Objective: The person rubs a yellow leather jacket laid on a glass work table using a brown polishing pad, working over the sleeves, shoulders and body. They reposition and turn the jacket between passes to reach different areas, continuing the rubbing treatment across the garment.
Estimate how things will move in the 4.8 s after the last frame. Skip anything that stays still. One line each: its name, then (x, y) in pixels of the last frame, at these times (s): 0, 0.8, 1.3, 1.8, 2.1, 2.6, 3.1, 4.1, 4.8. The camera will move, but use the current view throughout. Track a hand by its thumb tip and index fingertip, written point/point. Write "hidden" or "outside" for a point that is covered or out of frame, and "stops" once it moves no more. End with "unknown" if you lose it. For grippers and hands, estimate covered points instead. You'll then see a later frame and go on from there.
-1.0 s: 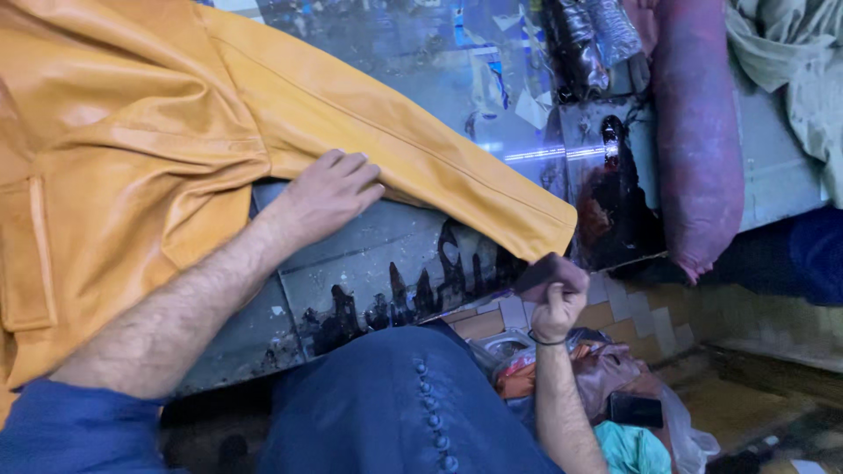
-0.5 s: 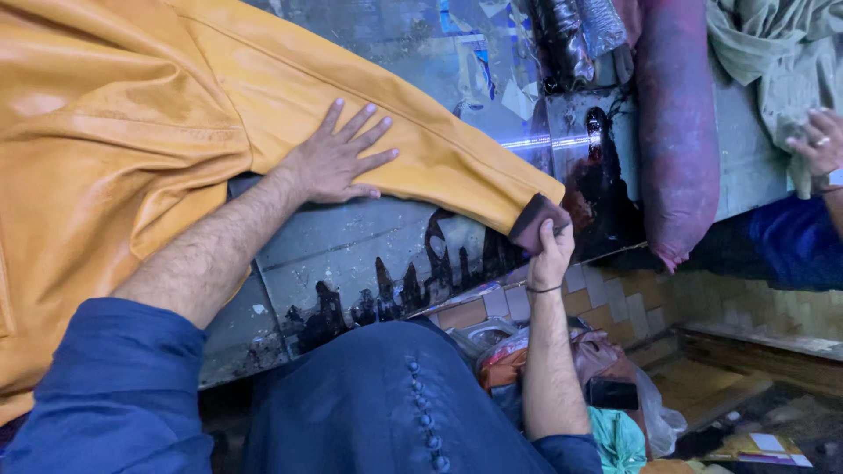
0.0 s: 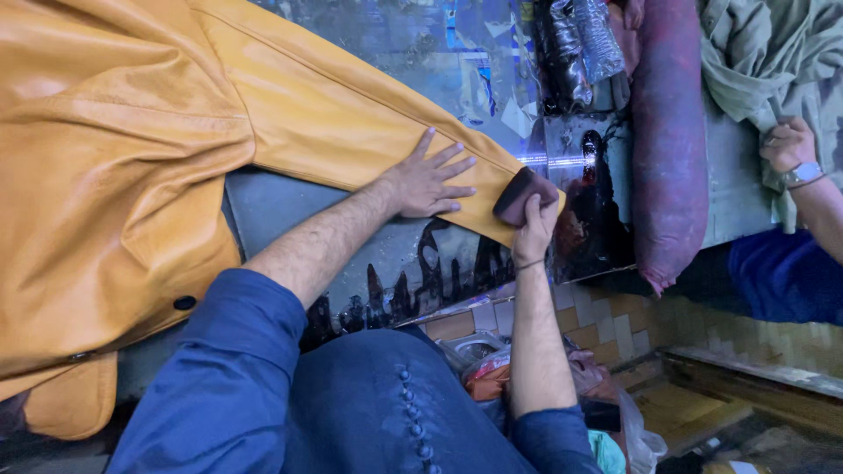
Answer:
yellow leather jacket: (171, 132) (149, 134) (492, 144) stops
brown polishing pad: (523, 198) (510, 224) (541, 241) (579, 245) (570, 244) (562, 249) (570, 250) (606, 226) (606, 233)
left hand: (454, 209)/(469, 190) (302, 99)/(271, 46) (478, 239)/(483, 195) (482, 243)/(487, 201) (479, 242)/(484, 201) (476, 242)/(482, 201) (474, 239)/(481, 200) (462, 229)/(472, 192) (495, 232)/(509, 211)
right hand: (549, 193)/(546, 178) (524, 224)/(516, 207) (546, 241)/(555, 223) (586, 242)/(594, 231) (576, 242)/(585, 229) (567, 247)/(579, 230) (583, 246)/(582, 230) (594, 243)/(608, 223) (590, 251)/(603, 234)

